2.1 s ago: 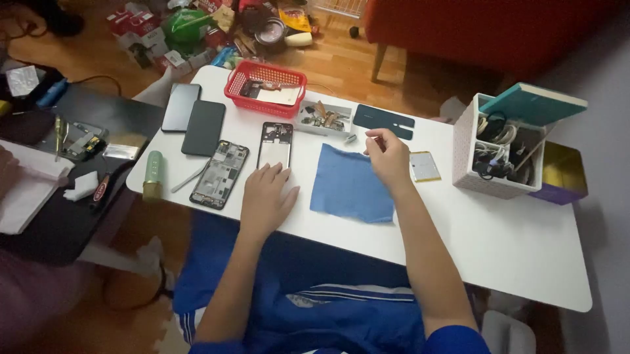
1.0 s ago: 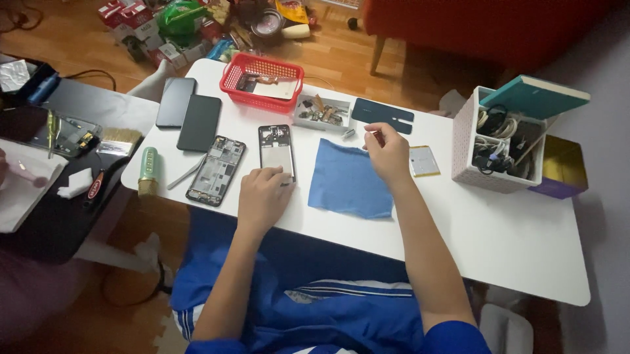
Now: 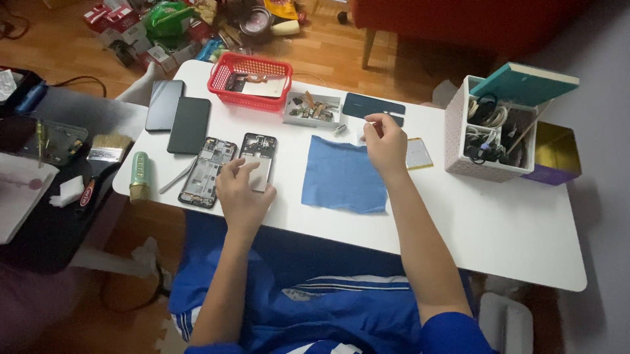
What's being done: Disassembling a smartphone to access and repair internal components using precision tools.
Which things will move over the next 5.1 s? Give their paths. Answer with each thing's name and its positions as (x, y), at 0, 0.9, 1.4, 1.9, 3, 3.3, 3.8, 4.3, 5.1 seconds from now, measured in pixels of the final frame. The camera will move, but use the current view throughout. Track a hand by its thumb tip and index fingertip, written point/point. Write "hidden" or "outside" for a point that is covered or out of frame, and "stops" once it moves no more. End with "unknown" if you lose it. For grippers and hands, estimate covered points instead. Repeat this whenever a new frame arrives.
black phone midframe with silver plate: (255, 163) (263, 162) (274, 169) (317, 169) (348, 171) (350, 170) (354, 170) (352, 170) (348, 167)
red precision screwdriver: (378, 129) (376, 129) (387, 124) (396, 119) (402, 118) (401, 121) (390, 126) (379, 131) (377, 132)
left hand: (264, 186)/(257, 166) (272, 185)/(268, 173) (273, 186)/(266, 179) (312, 183)/(298, 179) (338, 136)/(334, 124) (337, 138)/(332, 134) (338, 138)/(334, 134) (335, 145)/(332, 137) (332, 143)/(329, 135)
right hand: (368, 127)/(365, 120) (365, 129)/(362, 123) (380, 127)/(376, 116) (393, 115)/(384, 112) (398, 112)/(390, 113) (412, 109)/(399, 111) (401, 110)/(390, 114) (384, 115)/(372, 120) (381, 116)/(369, 122)

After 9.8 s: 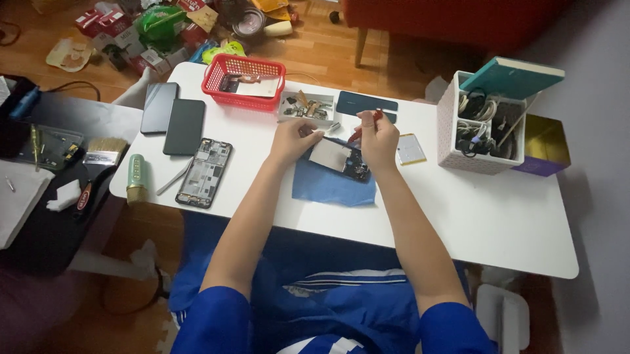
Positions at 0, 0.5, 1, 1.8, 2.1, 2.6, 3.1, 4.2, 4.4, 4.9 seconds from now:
left hand: (321, 133)/(316, 126) (322, 133)/(315, 127) (322, 134)/(315, 128) (320, 134)/(316, 128) (321, 134)/(316, 129) (321, 132)/(316, 128) (320, 134)/(316, 129) (318, 126)/(314, 119) stops
right hand: (366, 110)/(357, 119) (365, 111)/(355, 118) (365, 111)/(355, 119) (364, 110)/(354, 118) (368, 110)/(358, 115) (373, 108)/(363, 109) (376, 106)/(364, 114) (383, 105)/(371, 111) (383, 105)/(371, 113) (381, 108)/(366, 117)

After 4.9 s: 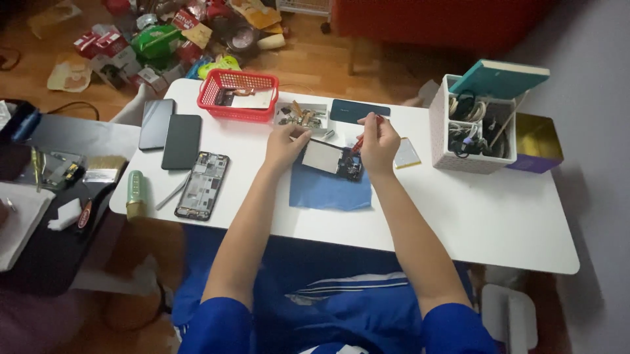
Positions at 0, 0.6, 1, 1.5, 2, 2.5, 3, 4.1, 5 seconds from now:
black phone midframe with silver plate: (330, 158) (330, 162) (329, 163) (329, 163) (329, 164) (328, 165) (326, 152) (329, 143) (321, 170)
red precision screwdriver: (363, 138) (369, 129) (366, 128) (368, 126) (364, 129) (357, 136) (375, 129) (373, 127) (359, 137)
left hand: (309, 131)/(306, 129) (310, 129)/(306, 129) (315, 127)/(308, 137) (314, 129)/(308, 133) (316, 133)/(311, 132) (328, 155)/(316, 142) (322, 137)/(304, 130) (320, 122)/(311, 122) (321, 137)/(322, 132)
right hand: (373, 114)/(359, 124) (373, 114)/(360, 120) (364, 117)/(353, 124) (358, 115)/(357, 127) (368, 112)/(362, 124) (366, 113)/(360, 129) (396, 107)/(388, 118) (356, 127)/(361, 122) (357, 143)/(348, 138)

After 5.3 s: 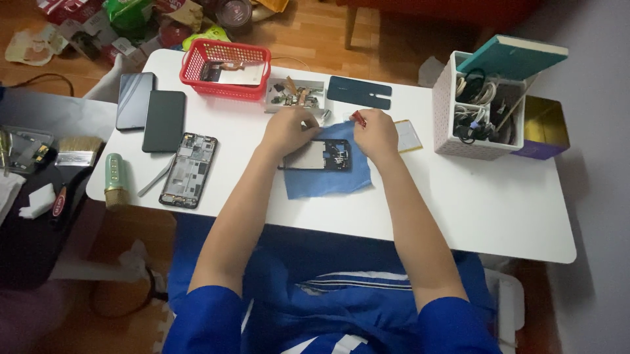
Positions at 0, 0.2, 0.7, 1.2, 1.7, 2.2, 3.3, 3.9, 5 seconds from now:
red precision screwdriver: (359, 119) (368, 114) (367, 122) (360, 117) (345, 130) (344, 131) (347, 119) (346, 110) (359, 126)
small clear plastic bag: (352, 121) (352, 121) (352, 121) (338, 114) (330, 128) (332, 128) (334, 129) stops
left hand: (315, 130)/(318, 125) (320, 137)/(317, 134) (323, 141)/(315, 139) (311, 124)/(309, 123) (326, 127)/(326, 121) (328, 128)/(328, 125) (324, 132)/(327, 127) (326, 132)/(327, 128) (328, 137)/(328, 126)
right hand: (360, 126)/(352, 121) (371, 122)/(362, 116) (369, 133)/(358, 117) (342, 125)/(344, 109) (335, 141)/(333, 127) (340, 138)/(337, 129) (340, 122)/(341, 120) (338, 121)/(340, 120) (354, 118)/(352, 136)

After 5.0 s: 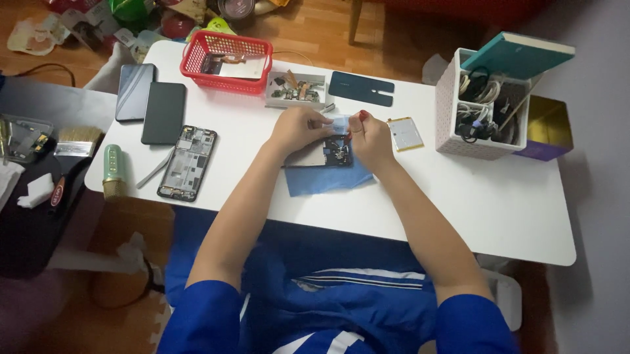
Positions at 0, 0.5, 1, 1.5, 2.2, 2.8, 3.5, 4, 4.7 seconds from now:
right hand: (355, 113)/(352, 132) (346, 114)/(355, 133) (348, 115)/(359, 136) (356, 111)/(357, 131) (352, 114)/(356, 133) (340, 125)/(349, 132) (346, 122)/(351, 97) (345, 122)/(353, 96) (337, 124)/(343, 103)

